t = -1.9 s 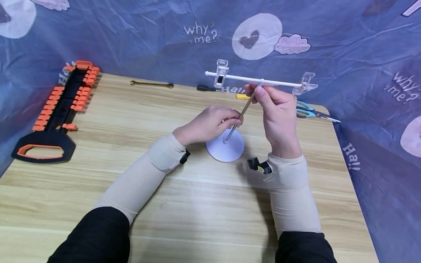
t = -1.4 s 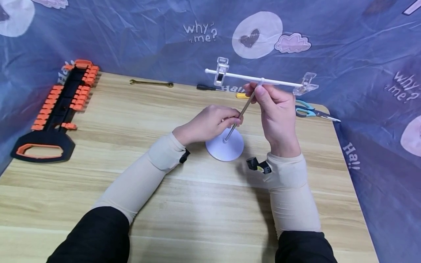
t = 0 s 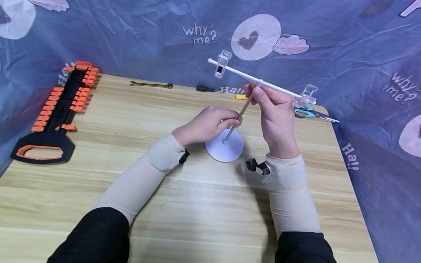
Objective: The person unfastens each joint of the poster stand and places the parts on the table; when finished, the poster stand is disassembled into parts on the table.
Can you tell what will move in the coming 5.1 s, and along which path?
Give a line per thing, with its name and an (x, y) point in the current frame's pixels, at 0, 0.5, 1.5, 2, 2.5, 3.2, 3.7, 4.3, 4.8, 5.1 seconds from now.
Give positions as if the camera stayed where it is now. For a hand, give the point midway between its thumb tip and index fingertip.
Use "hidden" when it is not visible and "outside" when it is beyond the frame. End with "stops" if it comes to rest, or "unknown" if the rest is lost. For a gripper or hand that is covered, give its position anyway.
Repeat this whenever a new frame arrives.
white crossbar with clear clips: (260, 82) (261, 82) (271, 78) (294, 74) (302, 71) (312, 70) (318, 69) (317, 69) (312, 69) (312, 69)
right hand: (256, 84) (257, 84) (264, 79) (286, 75) (294, 72) (303, 71) (309, 69) (310, 68) (306, 68) (306, 69)

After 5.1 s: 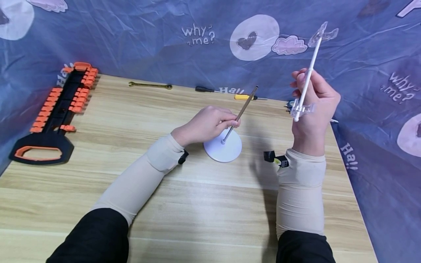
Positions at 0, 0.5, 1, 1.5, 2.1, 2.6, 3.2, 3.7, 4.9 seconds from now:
white crossbar with clear clips: (310, 69) (301, 71) (294, 73) (285, 78) (277, 81) (274, 83) (270, 85) (265, 89) (257, 98)
right hand: (304, 69) (297, 71) (292, 73) (287, 77) (279, 81) (276, 83) (273, 85) (269, 89) (262, 97)

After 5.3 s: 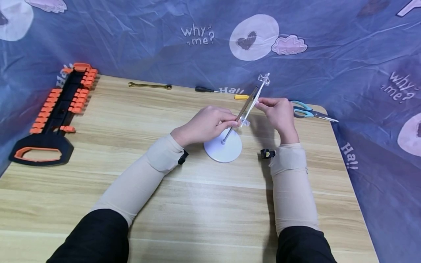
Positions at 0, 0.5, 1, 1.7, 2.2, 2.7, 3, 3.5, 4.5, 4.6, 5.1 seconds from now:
white crossbar with clear clips: (255, 101) (255, 103) (255, 111) (255, 115) stops
right hand: (261, 100) (261, 102) (261, 109) (262, 114) (262, 115) (263, 116) (263, 117) (263, 117) (263, 120) (263, 120) (269, 110)

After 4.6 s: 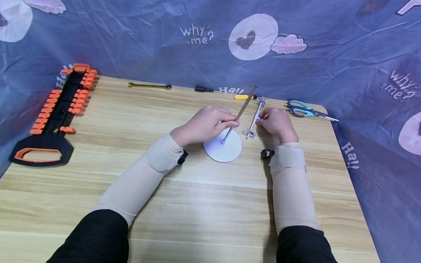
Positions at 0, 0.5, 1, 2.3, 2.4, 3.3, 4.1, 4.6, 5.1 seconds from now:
left hand: (243, 124) (243, 124) (243, 124) (243, 125) (243, 126) (242, 129) (224, 143) stops
right hand: (263, 119) (269, 110) (270, 108) (261, 86) (260, 88) (255, 90) (255, 91) (244, 109) (243, 109)

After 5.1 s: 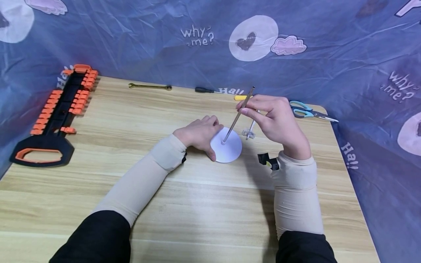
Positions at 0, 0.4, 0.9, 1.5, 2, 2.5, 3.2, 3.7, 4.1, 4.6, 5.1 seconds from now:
right hand: (244, 110) (245, 109) (244, 109) (244, 109) (242, 116) (241, 116) (242, 116) (241, 114) (240, 115) (240, 119) (244, 116)

